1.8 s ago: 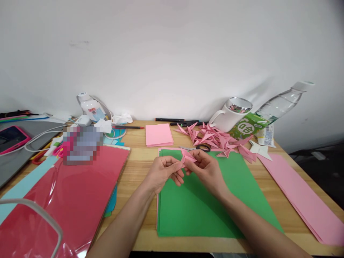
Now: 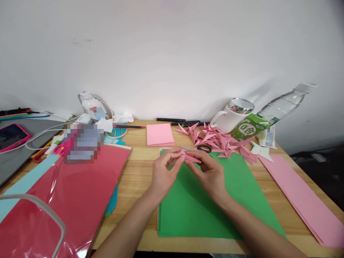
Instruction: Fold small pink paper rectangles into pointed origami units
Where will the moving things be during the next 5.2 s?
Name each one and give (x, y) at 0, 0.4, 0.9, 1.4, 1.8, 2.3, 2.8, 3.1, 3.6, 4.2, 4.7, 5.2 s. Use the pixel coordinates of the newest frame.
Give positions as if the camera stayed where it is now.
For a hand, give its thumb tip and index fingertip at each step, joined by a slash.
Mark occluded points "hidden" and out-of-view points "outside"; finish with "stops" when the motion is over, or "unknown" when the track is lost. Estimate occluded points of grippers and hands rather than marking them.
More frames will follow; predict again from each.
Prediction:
pointed pink origami unit: (187, 157) (188, 157) (189, 159) (184, 160) (184, 161) (185, 161) (185, 160) (185, 161) (186, 162) (184, 163) (187, 158) (186, 160)
left hand: (183, 159)/(185, 158) (184, 159)/(188, 157) (185, 160)/(184, 157) (188, 161)/(185, 159) (189, 162)/(186, 159) (187, 160)/(184, 161) (185, 161)/(184, 159) (185, 162)/(182, 161) (187, 164)/(184, 162) (188, 162)/(183, 166) (189, 160)/(185, 161) (190, 161)/(188, 163)

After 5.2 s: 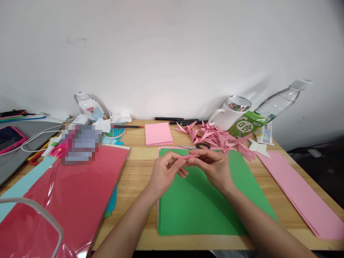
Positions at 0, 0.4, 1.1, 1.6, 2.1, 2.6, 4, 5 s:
pointed pink origami unit: (184, 158) (184, 160) (185, 160) (185, 158) (185, 159) (186, 161) (183, 158) (181, 152)
left hand: (188, 159)/(186, 162) (187, 160)/(186, 163) (186, 160)/(187, 162) (187, 159)/(186, 162) (186, 159)/(181, 162) (187, 162)/(181, 160) (185, 160)/(184, 154) (173, 153)/(174, 155)
right hand: (189, 160)/(189, 154) (189, 161)/(189, 154) (190, 161)/(190, 157) (191, 160)/(193, 159) (186, 162)/(187, 159) (185, 163)/(185, 160) (186, 160)/(186, 156) (190, 150)/(190, 157)

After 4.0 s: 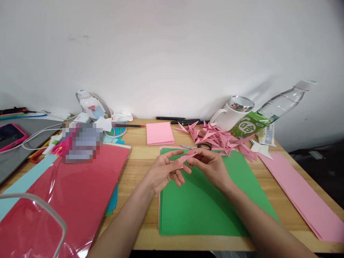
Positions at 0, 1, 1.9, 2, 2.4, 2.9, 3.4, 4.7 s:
small pink paper sheet: (160, 133) (160, 133) (160, 133) (160, 133) (160, 133) (160, 133) (160, 132) (215, 166)
left hand: (188, 160)/(186, 154) (175, 153)/(176, 155) (163, 151)/(165, 146) (163, 151)/(165, 145) (166, 153)/(167, 144) (167, 152)/(166, 143) (167, 153)/(169, 142) (197, 173)/(197, 173)
right hand: (188, 160)/(188, 156) (192, 150)/(192, 157) (201, 145)/(199, 144) (200, 146)/(198, 144) (200, 146)/(198, 145) (201, 146)/(198, 145) (201, 146)/(199, 145) (193, 150)/(185, 147)

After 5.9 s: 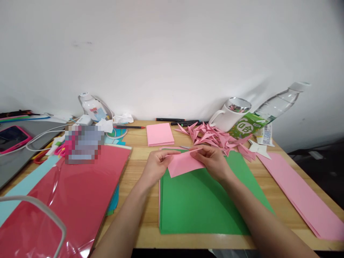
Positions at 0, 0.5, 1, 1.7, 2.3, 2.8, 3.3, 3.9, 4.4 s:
small pink paper sheet: (185, 163) (184, 162) (183, 169) (182, 172) stops
left hand: (177, 158)/(182, 155) (174, 154)/(180, 149) (188, 161)/(186, 158) (186, 160)/(183, 158) (186, 159)/(182, 159) stops
right hand: (190, 155)/(190, 151) (188, 157)/(188, 143) (186, 160)/(188, 153) (186, 160)/(187, 158) (186, 161)/(187, 158) (186, 162)/(187, 158) stops

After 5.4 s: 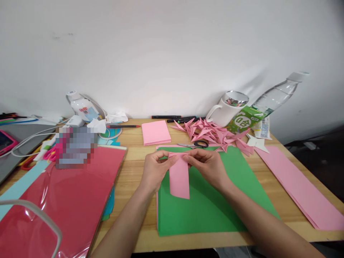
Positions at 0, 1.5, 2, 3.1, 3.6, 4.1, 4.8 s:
small pink paper sheet: (180, 175) (180, 172) (179, 168) (178, 168) (181, 164) (180, 164) (176, 148)
left hand: (181, 158)/(177, 159) (185, 160)/(183, 163) (189, 169)/(184, 165) (190, 176)/(182, 166) (192, 180)/(185, 169) (192, 180)/(185, 169) (175, 160)/(168, 153)
right hand: (183, 157)/(183, 158) (184, 156)/(184, 156) (185, 155)/(185, 154) (185, 154)/(184, 154) (188, 150)/(187, 150) stops

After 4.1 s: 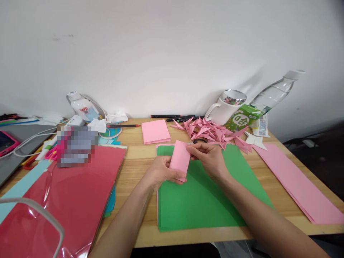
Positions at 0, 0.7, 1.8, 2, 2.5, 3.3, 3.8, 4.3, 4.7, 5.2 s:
small pink paper sheet: (180, 161) (175, 146) (179, 170) (180, 171) (176, 170) (178, 171) (179, 170) (177, 171) (179, 170) (185, 169)
left hand: (191, 177)/(184, 167) (174, 158)/(167, 151) (171, 182)/(175, 179) (173, 180)/(174, 181) (174, 181)/(179, 174) (168, 180)/(175, 169) (171, 180)/(176, 176) (163, 181)/(168, 171) (173, 182)/(168, 169) (185, 181)/(179, 166)
right hand: (187, 147)/(186, 148) (188, 145)/(188, 147) (193, 176)/(188, 175) (194, 176)/(188, 176) (189, 176)/(179, 172) (191, 174)/(180, 163) (201, 170)/(195, 160) (200, 174)/(185, 166) (192, 168)/(187, 163) (188, 163)/(186, 163)

